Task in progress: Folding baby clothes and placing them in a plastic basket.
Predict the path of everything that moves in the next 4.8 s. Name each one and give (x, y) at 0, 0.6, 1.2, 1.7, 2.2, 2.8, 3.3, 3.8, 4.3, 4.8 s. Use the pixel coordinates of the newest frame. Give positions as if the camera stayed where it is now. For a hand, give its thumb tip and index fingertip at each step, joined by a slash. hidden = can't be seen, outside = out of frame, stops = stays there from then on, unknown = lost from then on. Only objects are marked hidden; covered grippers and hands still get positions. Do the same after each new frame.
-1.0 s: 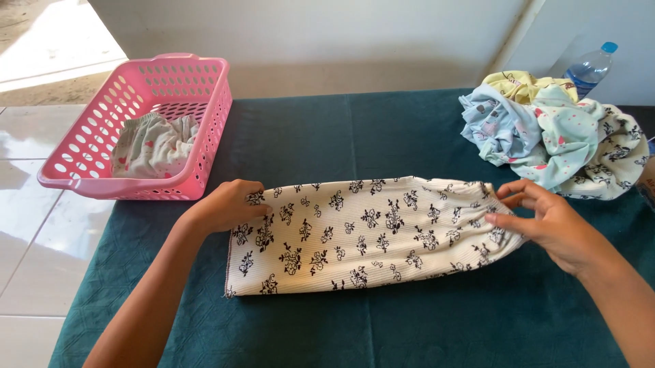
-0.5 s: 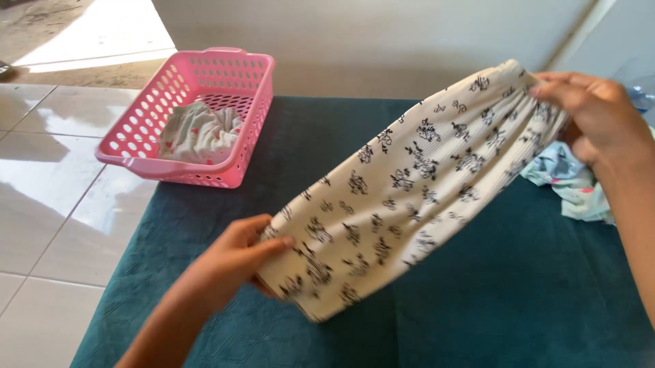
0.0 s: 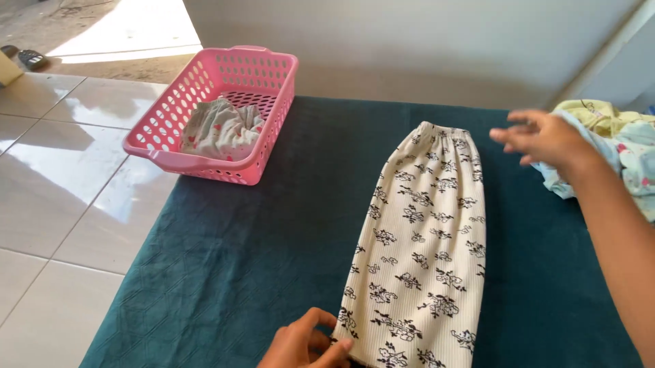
cream floral baby pants: (420, 243) (419, 246) (436, 249) (443, 259) (445, 261) (448, 247) (442, 259) (448, 264) (448, 264) (450, 240)
left hand: (346, 335)/(334, 329) (359, 306)/(350, 314) (378, 318)/(362, 310) (369, 367)/(370, 357) outside (410, 301)/(402, 258) outside outside outside (399, 275)/(402, 280)
right hand: (494, 134)/(510, 119) (463, 281)/(478, 271) (483, 321)/(508, 283) outside/(526, 339) outside (523, 317)/(509, 286) outside outside outside (526, 305)/(511, 292)

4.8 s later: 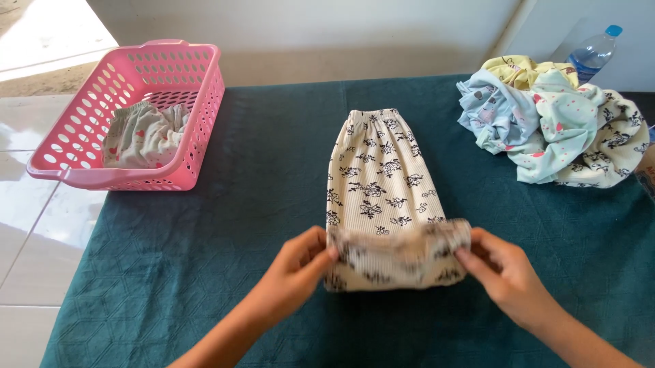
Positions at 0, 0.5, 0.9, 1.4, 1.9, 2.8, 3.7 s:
cream floral baby pants: (387, 210) (386, 193) (387, 191) (381, 190) (384, 193) (391, 206) (386, 232)
left hand: (337, 253)/(343, 257) (338, 203)/(337, 208) (353, 205)/(348, 193) (375, 237)/(360, 196) (364, 205)/(355, 193) (352, 197)/(355, 185) (371, 206)/(352, 183)
right hand: (461, 258)/(449, 248) (437, 205)/(431, 198) (431, 207)/(434, 186) (404, 239)/(402, 199) (421, 214)/(410, 195) (443, 195)/(439, 180) (416, 205)/(418, 197)

